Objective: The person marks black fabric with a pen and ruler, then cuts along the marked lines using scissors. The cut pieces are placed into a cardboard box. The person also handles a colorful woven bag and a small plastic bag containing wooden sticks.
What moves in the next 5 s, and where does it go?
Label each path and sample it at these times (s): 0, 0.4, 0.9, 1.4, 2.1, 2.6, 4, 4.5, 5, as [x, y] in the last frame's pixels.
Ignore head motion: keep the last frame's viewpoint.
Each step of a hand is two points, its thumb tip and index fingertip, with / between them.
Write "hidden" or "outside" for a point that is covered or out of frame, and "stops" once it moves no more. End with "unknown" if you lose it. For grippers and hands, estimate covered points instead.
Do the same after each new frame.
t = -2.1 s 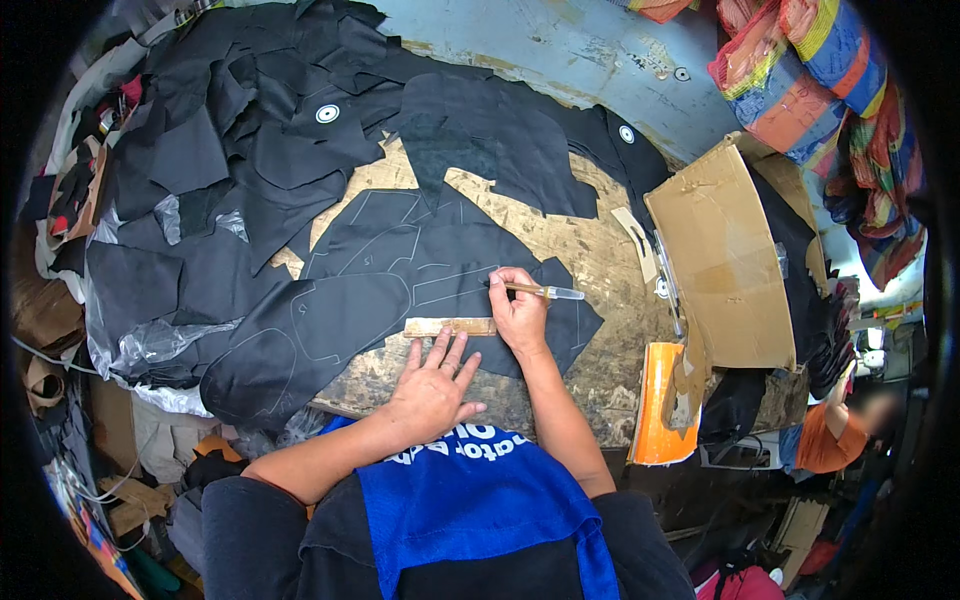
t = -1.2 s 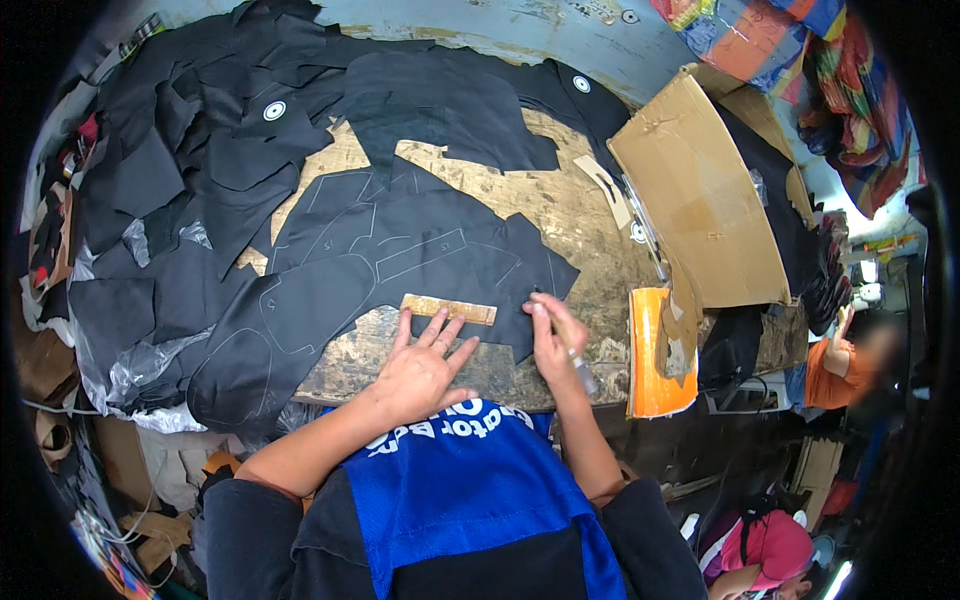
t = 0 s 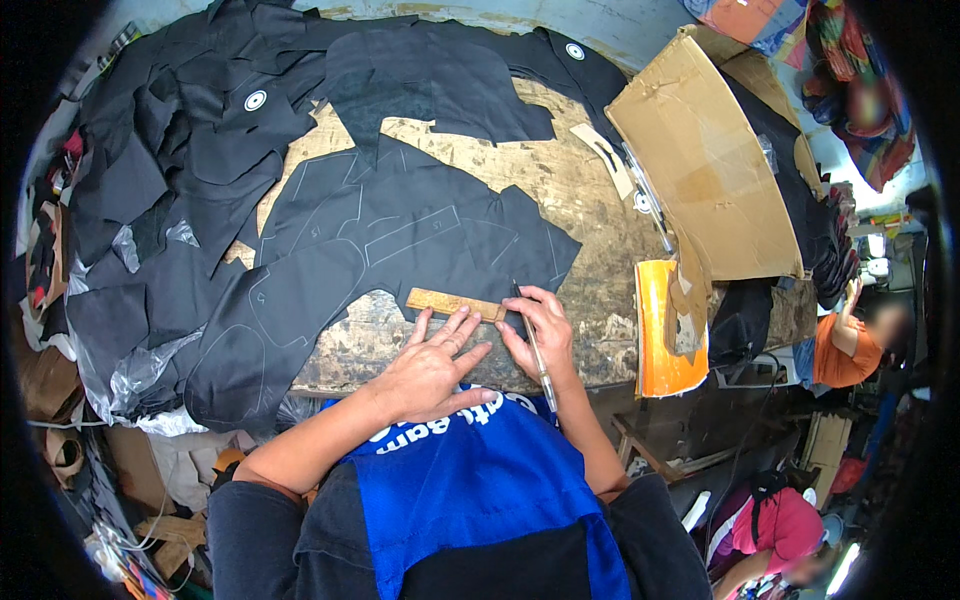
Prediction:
marking pen with clear cap: [535, 352] [551, 340] [537, 311] [466, 302] [525, 300] [549, 319] [549, 339] [544, 340] [563, 339]
short flat ruler strip: [456, 306] [456, 306] [448, 305] [437, 302] [452, 303] [494, 309] [429, 300] [414, 283] [444, 283]
left hand: [491, 399]/[485, 344] [487, 403]/[489, 352] [495, 407]/[491, 349] [495, 412]/[481, 360] [498, 411]/[485, 337] [511, 334]/[490, 322] [411, 316]/[399, 305] [391, 296]/[382, 291] [478, 367]/[474, 308]
right hand: [503, 323]/[509, 302] [515, 311]/[520, 290] [476, 303]/[478, 295] [418, 307]/[423, 300] [486, 296]/[490, 297] [516, 302]/[518, 302] [501, 315]/[504, 314] [499, 316]/[503, 314] [529, 311]/[530, 300]

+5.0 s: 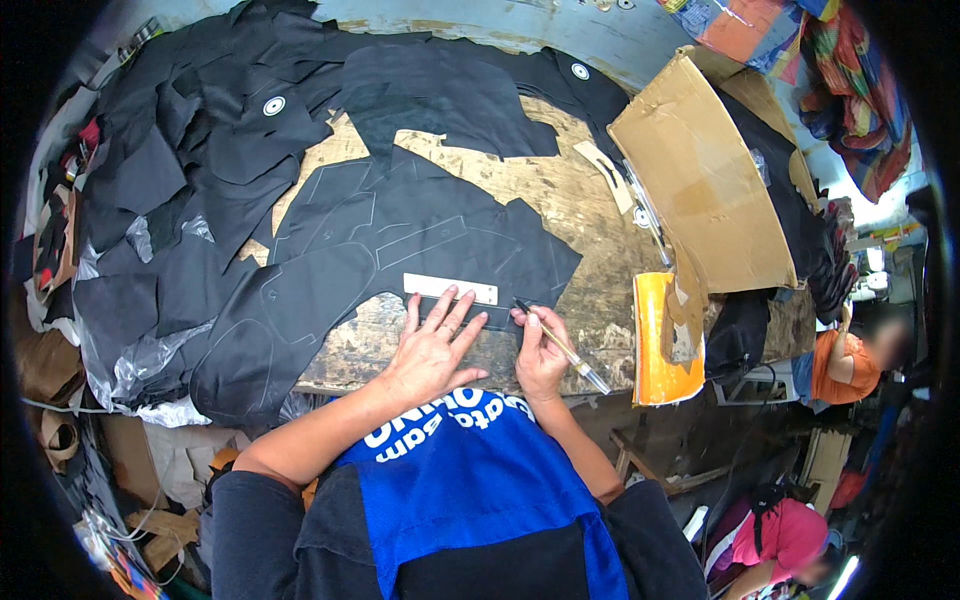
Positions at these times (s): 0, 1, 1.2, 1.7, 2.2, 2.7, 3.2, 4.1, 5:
marking pen with clear cap: [562, 346] [469, 274] [458, 272] [449, 268] [560, 282] [554, 295] [547, 309] [471, 312] [541, 324]
short flat ruler strip: [450, 289] [429, 282] [427, 281] [425, 277] [457, 283] [454, 284] [453, 286] [461, 285] [454, 336]
left hand: [480, 371]/[477, 314] [485, 373]/[474, 317] [483, 375]/[475, 319] [484, 374]/[483, 318] [486, 373]/[485, 312] [483, 374]/[482, 314] [482, 373]/[480, 312] [426, 263]/[446, 243] [451, 350]/[448, 333]
right hand: [530, 318]/[531, 308] [423, 286]/[427, 281] [419, 286]/[424, 281] [418, 267]/[425, 264] [513, 275]/[516, 277] [510, 283]/[514, 285] [507, 291]/[510, 293] [436, 298]/[442, 294] [495, 298]/[498, 300]

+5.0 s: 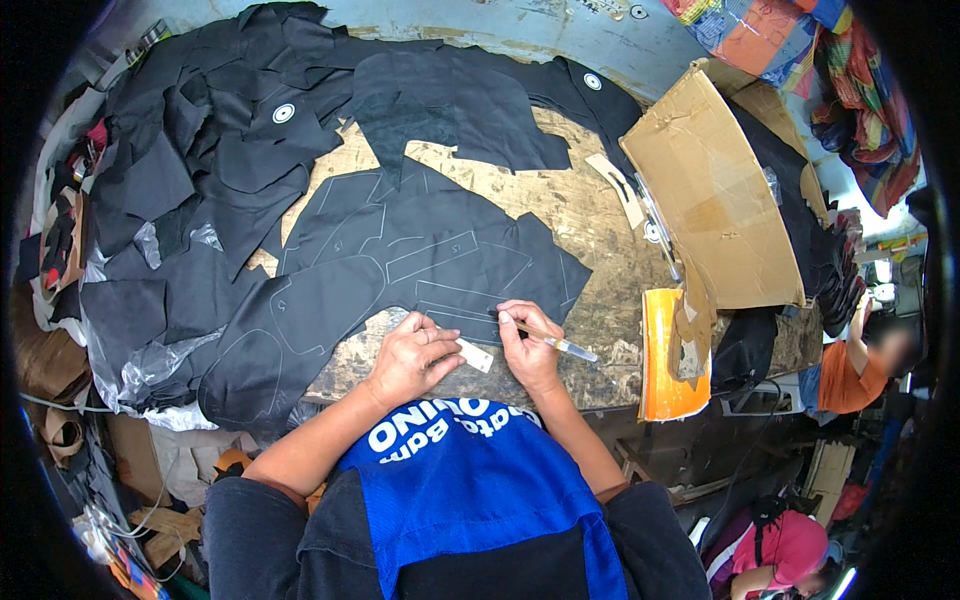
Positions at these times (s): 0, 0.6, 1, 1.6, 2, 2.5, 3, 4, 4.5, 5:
marking pen with clear cap: [549, 339] [552, 334] [538, 344] [559, 304] [527, 324] [499, 285] [565, 321] [664, 343] [604, 370] [537, 397]
short flat ruler strip: [462, 349] [456, 359] [428, 369] stops
long marked black fabric piece: [350, 286] [350, 286] [350, 286] [349, 291] [351, 285] [349, 288] [355, 296] [439, 272] [721, 56] hidden
arched marked black fabric piece: [408, 207] [408, 207] [408, 207] [408, 207] [408, 207] [408, 207] [408, 207] [408, 207] [408, 207] [431, 237]
left hand: [459, 363]/[456, 347] [459, 374]/[457, 359] [414, 387]/[410, 364] [236, 363]/[220, 358] [235, 357]/[222, 349] [232, 357]/[229, 350] [230, 344]/[223, 288] [285, 278]/[288, 263] outside [357, 254]/[328, 205]
right hand: [504, 313]/[507, 314] [513, 309]/[515, 314] [514, 305]/[528, 289] [516, 290]/[524, 272] [479, 286]/[480, 274] [450, 289]/[452, 291] [536, 251]/[541, 248] [616, 297]/[628, 288] [885, 209]/[889, 209] [502, 369]/[502, 350]

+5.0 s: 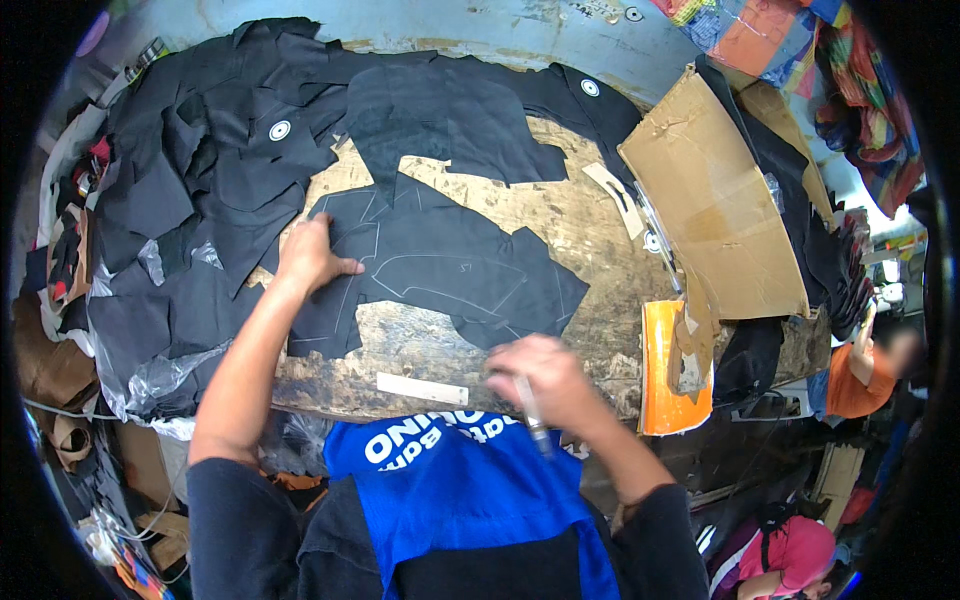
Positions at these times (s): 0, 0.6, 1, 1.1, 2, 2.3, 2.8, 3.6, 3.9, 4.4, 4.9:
marking pen with clear cap: [531, 412] [475, 412] [613, 386] [640, 358] [501, 263] [426, 274] [417, 278] [508, 281] [436, 309] [519, 293] [510, 304]
short flat ruler strip: [423, 388] [425, 390] [533, 328] [568, 311] [417, 294] [409, 293] [416, 292] [437, 292] [422, 292] [422, 294] [409, 337]
arched marked black fabric piece: [427, 252] [426, 251] [400, 321] [407, 320] [370, 317] stops
left hand: [355, 270]/[325, 222] [340, 275]/[307, 236] [278, 359]/[287, 333] [284, 347]/[291, 323] [463, 363]/[451, 314] [464, 364]/[453, 324] [463, 364]/[455, 318] [451, 299]/[455, 271] [450, 239]/[445, 263] [453, 262]/[447, 248] [437, 395]/[442, 352]
right hand: [496, 385]/[497, 366] [459, 403]/[455, 393] [564, 354]/[579, 341] [595, 330]/[612, 320] [435, 271]/[433, 259] [382, 299]/[389, 295] [385, 286]/[390, 283] [459, 297]/[464, 300] [389, 314]/[396, 307] [484, 287]/[493, 289] [461, 292]/[467, 292]

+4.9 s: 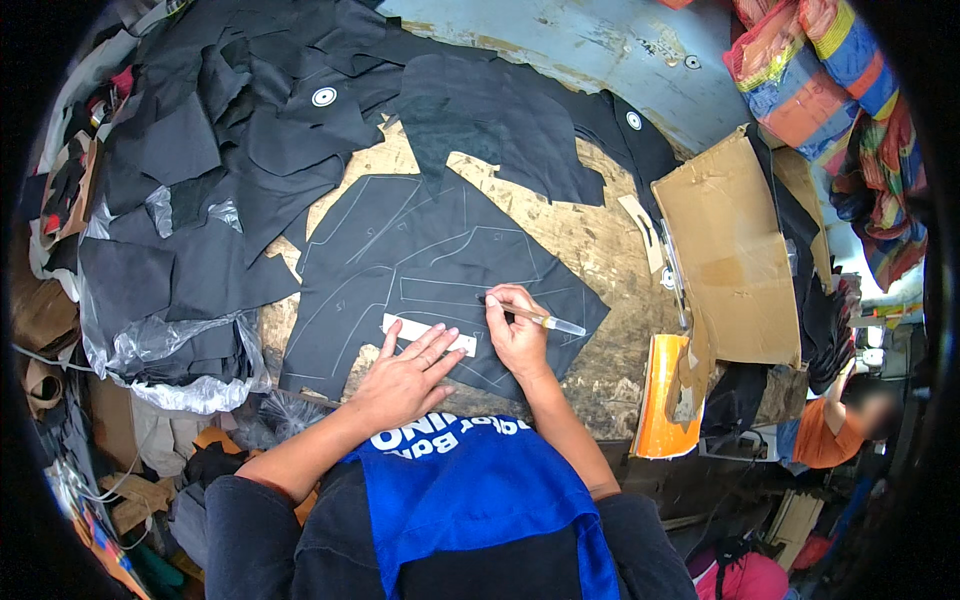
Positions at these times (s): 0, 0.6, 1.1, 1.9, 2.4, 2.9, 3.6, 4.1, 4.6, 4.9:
marking pen with clear cap: [535, 316] [554, 309] [409, 374] [559, 282] [539, 262] [790, 237] [771, 241] [523, 359] [634, 289] [620, 265]
short flat ruler strip: [429, 334] [420, 349] [424, 362] [431, 383] [438, 382] [443, 382] [465, 366] [527, 345] [645, 354] [645, 354]
arched marked black fabric piece: [438, 303] [438, 303] [447, 353] [503, 272] [492, 269] [733, 239] [771, 189] hidden hidden hidden
angular marked black fabric piece: [432, 217] [432, 217] [432, 217] [432, 217] [432, 217] [676, 165] [798, 220] hidden hidden hidden
left hand: [448, 396]/[459, 354] [444, 384]/[449, 366] [427, 396]/[433, 386] [440, 392]/[441, 379] [439, 392]/[440, 381] [437, 390]/[437, 377] [447, 368]/[448, 356] [495, 324]/[494, 291] [440, 326]/[436, 304] [457, 278]/[449, 261]
right hand: [490, 298]/[495, 299] [507, 290]/[506, 293] [406, 382]/[406, 370] [544, 263]/[556, 256] [522, 273]/[554, 252] [789, 213]/[819, 195] [770, 231]/[774, 238] [513, 335]/[525, 318] [645, 284]/[654, 272] [628, 255]/[642, 247]

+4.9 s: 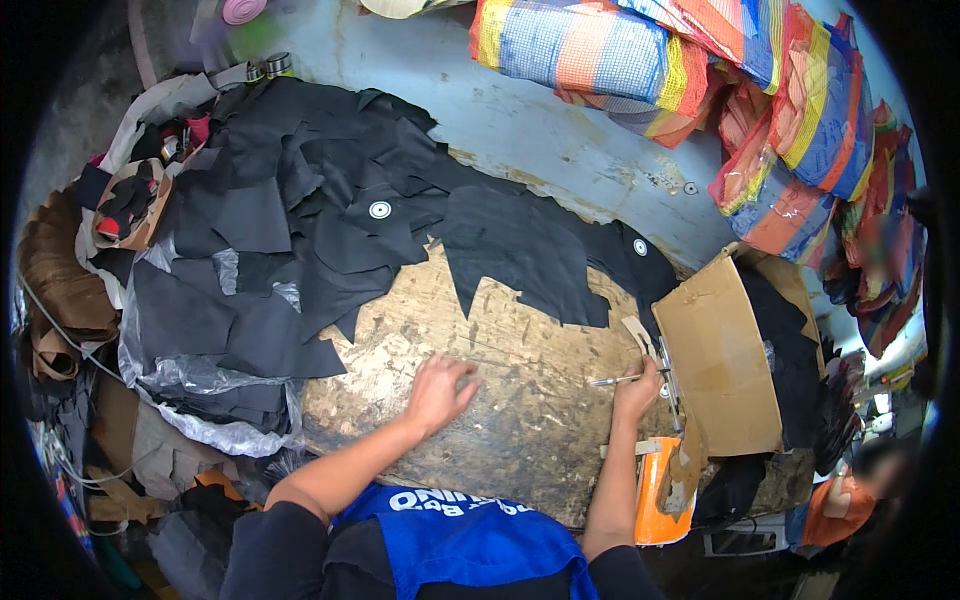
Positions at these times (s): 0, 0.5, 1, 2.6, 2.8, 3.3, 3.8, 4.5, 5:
marking pen with clear cap: [622, 378] [641, 379] [614, 388] [677, 419] [672, 415] [572, 418] [582, 422] stops
curved slotted cardboard template: [639, 336] [641, 339] [617, 350] [651, 353] [645, 348] [574, 378] [582, 383] stops
leaf-shaped black fabric piece: [522, 252] [532, 262] [428, 395] [490, 430] [488, 424] [467, 417] [466, 394] [371, 204] hidden
black fabric scrap with square tab: [252, 213] [252, 213] [252, 213] [252, 213] [252, 213] [252, 213] [252, 213] [253, 215] [384, 280]
left hand: [478, 382]/[472, 368] [534, 289]/[535, 254] [426, 364]/[447, 328] [385, 400]/[402, 371] [387, 400]/[403, 374] [416, 395]/[421, 380] [419, 374]/[424, 358] [341, 246]/[311, 212] [353, 244]/[360, 184]
right hand: [630, 369]/[643, 361] [639, 371]/[655, 360] [606, 374]/[612, 372] [616, 407]/[652, 380] [610, 406]/[646, 376] [569, 389]/[585, 397] [577, 392]/[590, 400] stops

